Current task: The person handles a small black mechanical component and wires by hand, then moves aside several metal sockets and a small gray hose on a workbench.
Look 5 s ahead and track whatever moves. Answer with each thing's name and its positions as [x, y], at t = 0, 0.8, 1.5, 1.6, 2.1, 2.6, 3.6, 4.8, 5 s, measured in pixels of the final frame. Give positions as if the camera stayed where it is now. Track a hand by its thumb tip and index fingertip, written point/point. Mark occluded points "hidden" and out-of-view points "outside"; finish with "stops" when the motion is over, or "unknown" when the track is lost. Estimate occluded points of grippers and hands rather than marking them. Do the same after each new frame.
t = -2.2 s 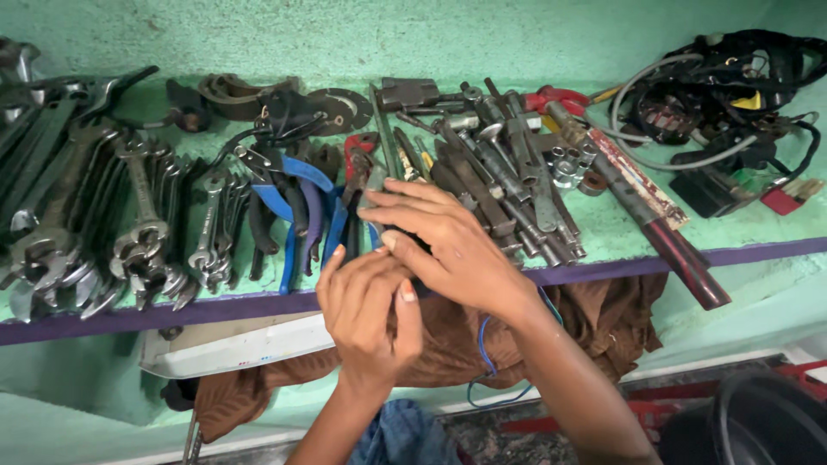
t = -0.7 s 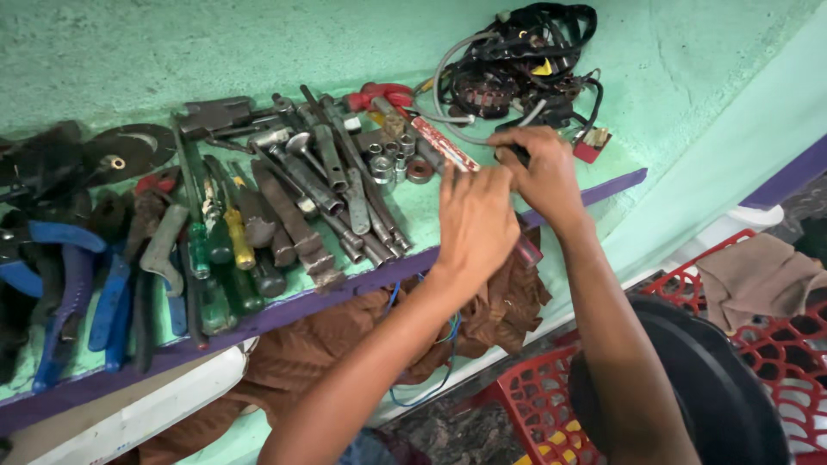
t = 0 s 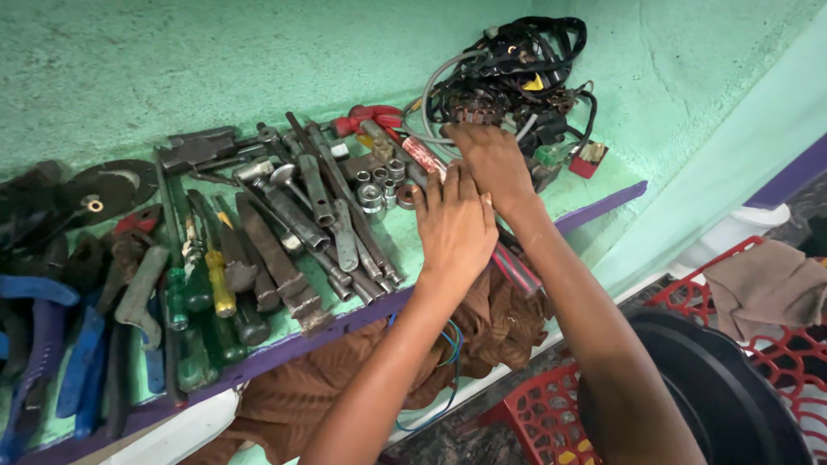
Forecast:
gray hose: [428, 110] [435, 108] [456, 158] [459, 158] [445, 174] [442, 195] [452, 148] [481, 97] [487, 169]
left hand: [487, 196]/[461, 165] [487, 197]/[466, 177] [486, 199]/[460, 169] [485, 197]/[454, 161] [481, 197]/[453, 167] [464, 177]/[450, 182] [447, 183]/[407, 156] [475, 185]/[465, 167] [474, 182]/[465, 176]
right hand: [461, 161]/[453, 127] [478, 139]/[473, 129] [524, 145]/[522, 137] [527, 146]/[526, 138] [485, 170]/[498, 156] [493, 210]/[489, 193] [452, 113]/[448, 117] [577, 133]/[552, 114] [547, 191]/[538, 162]

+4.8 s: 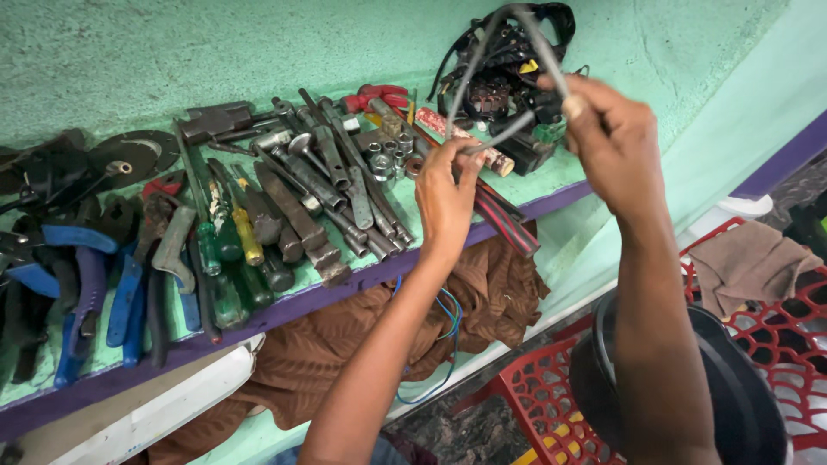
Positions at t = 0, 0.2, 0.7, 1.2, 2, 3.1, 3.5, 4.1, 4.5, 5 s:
gray hose: [498, 39] [500, 99] [490, 174] [494, 176] [512, 154] [479, 165] [350, 215] hidden hidden hidden
left hand: [479, 156]/[470, 140] [478, 152]/[470, 148] [445, 138]/[461, 135] [426, 140]/[445, 124] [458, 140]/[486, 142] [431, 159]/[464, 158] [315, 171]/[370, 186] outside outside outside
right hand: [573, 98]/[551, 84] [546, 152]/[538, 127] [510, 189]/[501, 169] [512, 195]/[527, 182] [567, 112]/[551, 99] [489, 100]/[494, 100] [410, 97]/[433, 136] [69, 251]/[33, 204] [30, 201]/outside outside

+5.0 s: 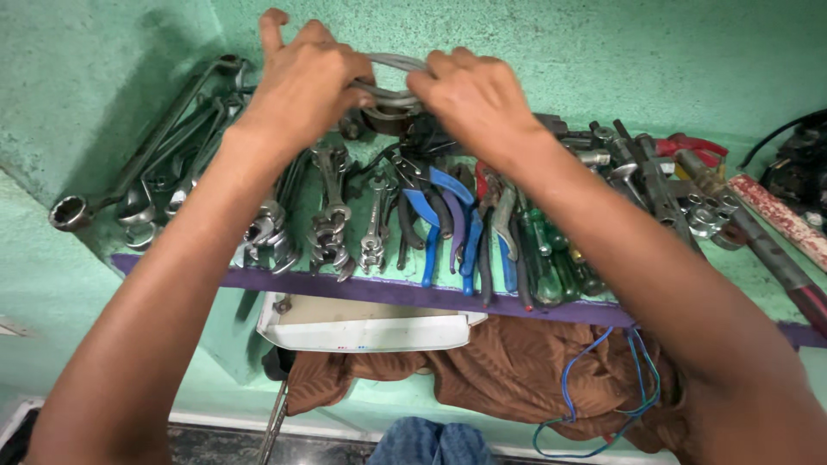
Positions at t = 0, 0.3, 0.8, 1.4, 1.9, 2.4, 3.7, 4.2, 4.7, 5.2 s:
gray hose: [388, 80] [329, 79] [320, 73] [409, 131] [409, 131] hidden hidden hidden hidden hidden
left hand: [364, 105]/[364, 88] [314, 97]/[317, 80] [319, 92]/[317, 77] [402, 105]/[397, 89] [660, 207]/[654, 182] outside/[821, 316] [819, 291]/[792, 245] outside/[795, 257] outside/[803, 259] outside/[822, 253]
right hand: [446, 91]/[430, 81] [374, 87]/[367, 81] [375, 82]/[368, 76] [458, 112]/[447, 97] [657, 185]/[648, 152] outside outside outside outside outside

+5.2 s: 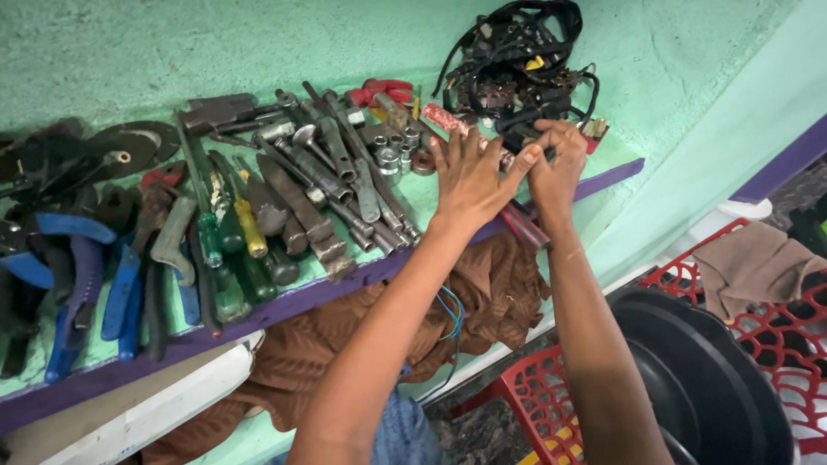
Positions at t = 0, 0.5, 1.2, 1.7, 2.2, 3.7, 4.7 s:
small black box component: [519, 138] [520, 139] [525, 141] [529, 139] [528, 142] [526, 156] [528, 164]
red and white tube: [459, 129] [459, 129] [459, 129] [459, 129] [450, 121] [436, 123] [438, 125]
left hand: [533, 155]/[493, 138] [546, 175]/[519, 144] [540, 162]/[497, 157] [540, 161]/[510, 149] [514, 152]/[505, 138] [495, 152]/[487, 148] [499, 157]/[488, 150]
right hand: [529, 142]/[533, 149] [538, 134]/[533, 137] [541, 147]/[539, 132] [535, 146]/[544, 119] [523, 153]/[534, 129] [552, 164]/[542, 125] [547, 164]/[544, 153]

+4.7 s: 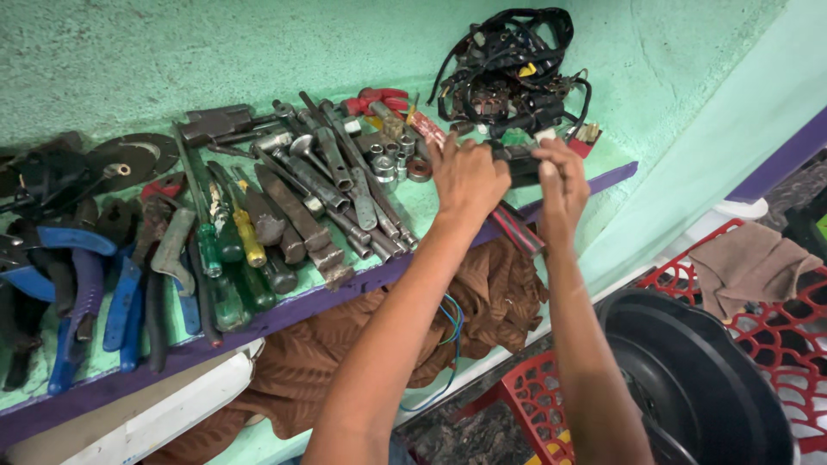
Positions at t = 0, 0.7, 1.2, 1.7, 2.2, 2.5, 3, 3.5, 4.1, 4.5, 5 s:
red and white tube: [430, 130] [434, 135] [458, 144] [458, 144] [458, 144] [458, 144] [451, 140] [441, 145] [428, 144] [444, 144] [444, 144]
metal bar with maroon handle: [504, 223] [501, 216] [463, 191] stops
left hand: [491, 160]/[480, 154] [485, 170]/[480, 170] [506, 205]/[486, 177] [507, 203]/[480, 185] [498, 200]/[475, 185] [496, 200]/[476, 180] [491, 202]/[465, 169] [489, 204]/[459, 162] stops
right hand: [538, 166]/[535, 156] [516, 213]/[512, 208] [514, 216]/[508, 216] [514, 217]/[506, 218] [509, 221]/[505, 215] [536, 217]/[511, 211] [468, 159]/[468, 148] [470, 172]/[460, 146] [468, 161]/[451, 147] [498, 167]/[511, 142] [498, 159]/[505, 136]

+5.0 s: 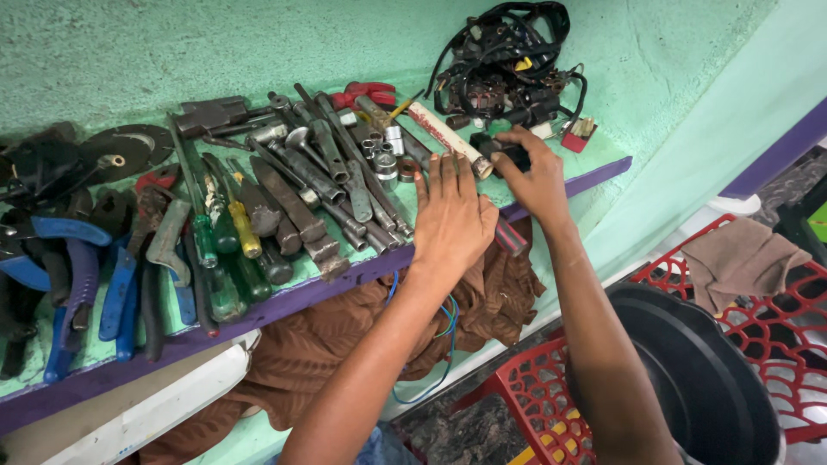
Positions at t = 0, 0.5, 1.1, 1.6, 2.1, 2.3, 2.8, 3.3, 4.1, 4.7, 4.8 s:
small black box component: [504, 154] [500, 147] [512, 145] [508, 143] [503, 144] [500, 145] [491, 143] [460, 127] [441, 112] stops
red and white tube: [448, 138] [448, 138] [427, 132] [423, 131] stops
left hand: [485, 201]/[458, 157] [484, 201]/[460, 156] [497, 179]/[471, 131] [489, 175]/[456, 131] [488, 175]/[450, 140] [488, 175]/[450, 142] [489, 169]/[450, 135] [489, 178]/[455, 145] [490, 181]/[456, 145] [491, 179]/[451, 146] [490, 181]/[455, 156]
right hand: [497, 156]/[505, 134] [473, 153]/[484, 134] [484, 152]/[487, 134] [482, 149]/[492, 130] [484, 143]/[500, 131] [484, 147]/[498, 132] [489, 169]/[487, 132] [466, 154]/[462, 117] [466, 158]/[466, 148] [485, 153]/[472, 142] [486, 147]/[474, 140]

